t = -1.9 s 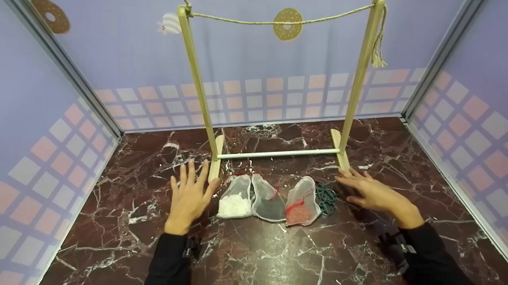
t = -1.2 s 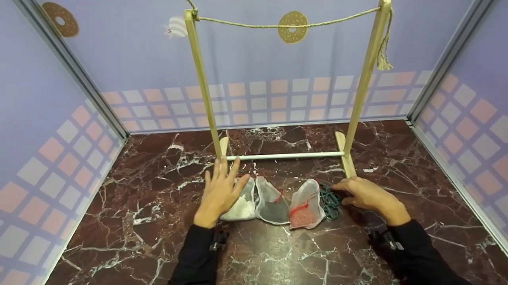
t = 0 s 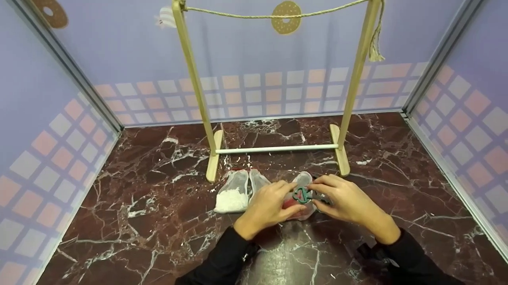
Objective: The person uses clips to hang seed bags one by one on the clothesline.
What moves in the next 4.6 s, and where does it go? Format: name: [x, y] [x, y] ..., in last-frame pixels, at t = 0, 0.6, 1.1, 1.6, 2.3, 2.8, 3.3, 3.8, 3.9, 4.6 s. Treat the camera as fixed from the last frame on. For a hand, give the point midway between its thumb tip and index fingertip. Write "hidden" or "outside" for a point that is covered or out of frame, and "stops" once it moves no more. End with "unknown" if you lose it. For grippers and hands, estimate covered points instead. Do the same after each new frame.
mesh bag of red seeds: [301, 204] [301, 204] [301, 204] [301, 204] [301, 204] [301, 204] [296, 195] [295, 184] [296, 180] [292, 106]
green plastic clip: [302, 195] [299, 191] [302, 189] [303, 188] [315, 173] [326, 163] [334, 160] [339, 157] [341, 154] [340, 106]
left hand: [297, 192] [296, 189] [296, 186] [296, 185] [289, 179] [290, 180] [290, 181] [287, 174] [288, 171] [282, 106]
right hand: [308, 191] [305, 186] [306, 185] [307, 184] [324, 172] [335, 161] [343, 159] [348, 154] [349, 152] [353, 105]

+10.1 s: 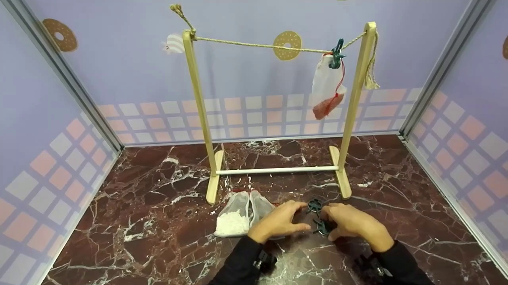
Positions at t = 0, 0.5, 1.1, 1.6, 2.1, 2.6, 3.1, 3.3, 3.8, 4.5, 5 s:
green plastic clip: [322, 226] [320, 226] [314, 207] [311, 204] [310, 206] [308, 202] [308, 199] [308, 199] [306, 198] [297, 199] [264, 182]
left hand: [306, 211] [304, 219] [300, 202] [299, 201] [299, 201] [298, 198] [299, 196] [299, 196] [296, 196] [285, 196] [253, 179]
right hand: [323, 226] [320, 225] [311, 205] [308, 202] [306, 204] [307, 197] [307, 196] [307, 196] [307, 195] [304, 201] [293, 199]

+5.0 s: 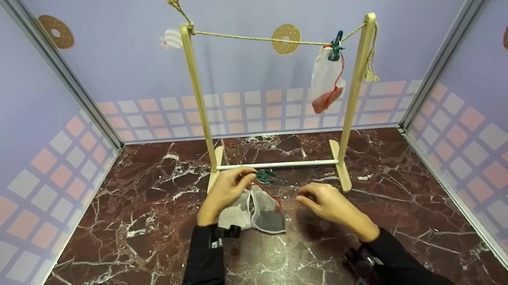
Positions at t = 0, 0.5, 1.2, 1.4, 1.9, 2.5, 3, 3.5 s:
mesh bag of black seeds: [267, 212] [267, 212] [269, 212] [272, 214] [273, 213] [271, 194] [283, 159] [293, 121]
green plastic clip: [264, 176] [249, 174] [248, 175] [248, 175] [248, 175] [243, 167] [252, 157] [261, 117]
left hand: [254, 174] [238, 172] [238, 172] [239, 173] [238, 172] [234, 166] [243, 156] [249, 118]
right hand: [294, 193] [271, 200] [274, 202] [274, 201] [275, 200] [278, 184] [288, 154] [299, 119]

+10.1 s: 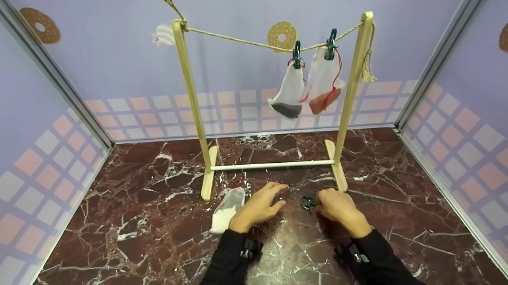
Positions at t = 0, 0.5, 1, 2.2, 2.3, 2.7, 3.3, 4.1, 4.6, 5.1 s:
green plastic clip: [308, 203] [293, 202] [292, 200] [291, 199] [291, 199] [290, 197] [286, 192] [289, 189] [290, 186] [292, 186]
right hand: [315, 204] [300, 198] [299, 196] [297, 194] [297, 194] [296, 191] [295, 193] [297, 189] [296, 185] [299, 184]

